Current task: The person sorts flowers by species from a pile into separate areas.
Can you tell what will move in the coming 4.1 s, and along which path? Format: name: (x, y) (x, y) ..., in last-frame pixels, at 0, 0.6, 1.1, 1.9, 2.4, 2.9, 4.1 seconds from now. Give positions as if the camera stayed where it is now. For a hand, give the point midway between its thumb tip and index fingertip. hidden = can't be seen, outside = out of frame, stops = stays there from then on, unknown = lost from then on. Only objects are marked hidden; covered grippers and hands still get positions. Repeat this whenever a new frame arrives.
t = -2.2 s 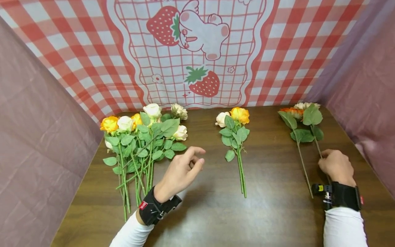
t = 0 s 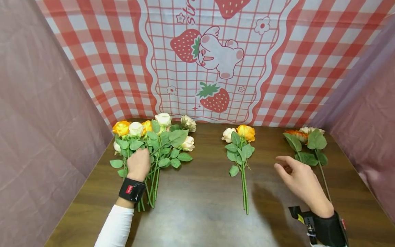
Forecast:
cream gerbera daisy: (177, 137) (169, 126) (170, 116) (157, 108) (146, 103) (153, 105) (257, 133)
left hand: (151, 156) (150, 150) (154, 147) unknown
right hand: (277, 162) (273, 164) (271, 165) (265, 168) (261, 170) (255, 172) (245, 173)

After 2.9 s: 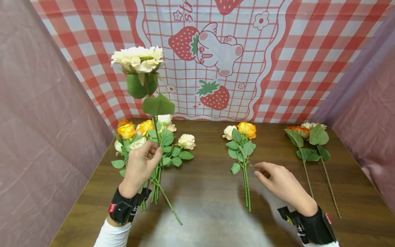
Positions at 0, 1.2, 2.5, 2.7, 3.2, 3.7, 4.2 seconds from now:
cream gerbera daisy: (151, 104) (257, 130) (313, 141) stops
white rose with side bud: (137, 144) (137, 144) (137, 144) (137, 144) (137, 144) (137, 144) (147, 166)
left hand: (164, 150) (229, 185) (213, 176) (207, 172) (167, 165) (167, 185) (166, 194)
right hand: (257, 169) (246, 170) (320, 176) (320, 175) (319, 168) (297, 160) (281, 163)

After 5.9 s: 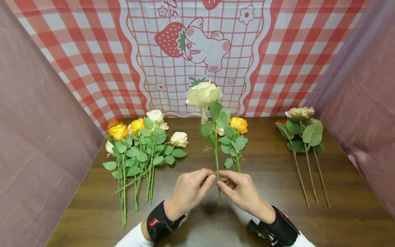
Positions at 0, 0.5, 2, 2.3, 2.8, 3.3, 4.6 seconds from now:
white rose with side bud: (214, 130) (298, 114) (230, 142) stops
white rose: (154, 138) (154, 138) (154, 138) (154, 138) (153, 139) (152, 136) (230, 130)
left hand: (216, 176) (198, 165) (165, 171) (145, 180) (151, 178) (148, 179) (217, 188)
right hand: (221, 177) (289, 150) (238, 172) (237, 173) (240, 169) (238, 168) (224, 178)

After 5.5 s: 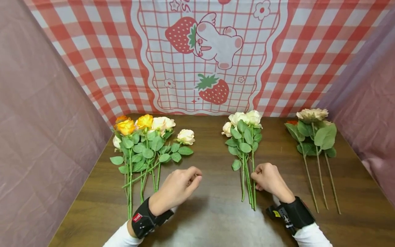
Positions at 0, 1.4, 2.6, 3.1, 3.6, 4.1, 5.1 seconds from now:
peach rose: (170, 150) (170, 150) (170, 149) (164, 141) (172, 125) (206, 135) (232, 140)
left hand: (205, 176) (182, 173) (153, 167) (154, 164) (166, 154) (206, 174) (188, 163)
right hand: (258, 176) (252, 170) (249, 169) (248, 170) (245, 170) (222, 188) (238, 178)

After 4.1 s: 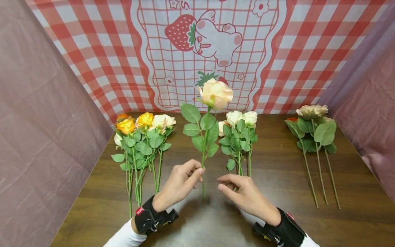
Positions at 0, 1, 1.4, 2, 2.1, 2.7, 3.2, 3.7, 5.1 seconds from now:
peach rose: (206, 132) (232, 137) (231, 138) (223, 143) stops
pale pink rose: (164, 139) (164, 139) (164, 139) (164, 139) (164, 139) (165, 140) (163, 139) (170, 128) (238, 130)
left hand: (206, 171) (189, 159) (190, 161) (187, 161) (184, 159) (161, 172) (161, 173) (171, 169) (222, 184)
right hand: (222, 184) (238, 175) (236, 175) (238, 175) (238, 174) (240, 170) (238, 173) (237, 174) (240, 164)

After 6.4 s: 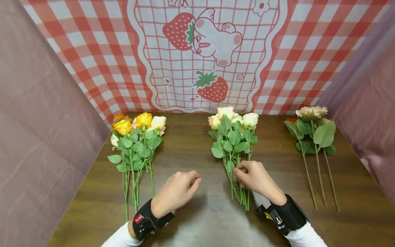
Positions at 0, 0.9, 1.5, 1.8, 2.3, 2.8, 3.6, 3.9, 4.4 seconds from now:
peach rose: (150, 141) (151, 142) (151, 137) (154, 134) (174, 125) (209, 139) (221, 148) (246, 129) (242, 139)
left hand: (202, 178) (145, 168) (144, 167) (146, 164) (166, 159) (204, 183) (218, 194) (213, 191) (214, 194)
right hand: (237, 171) (233, 175) (230, 178) (230, 178) (228, 179) (215, 188) (221, 181) (241, 163) (245, 162)

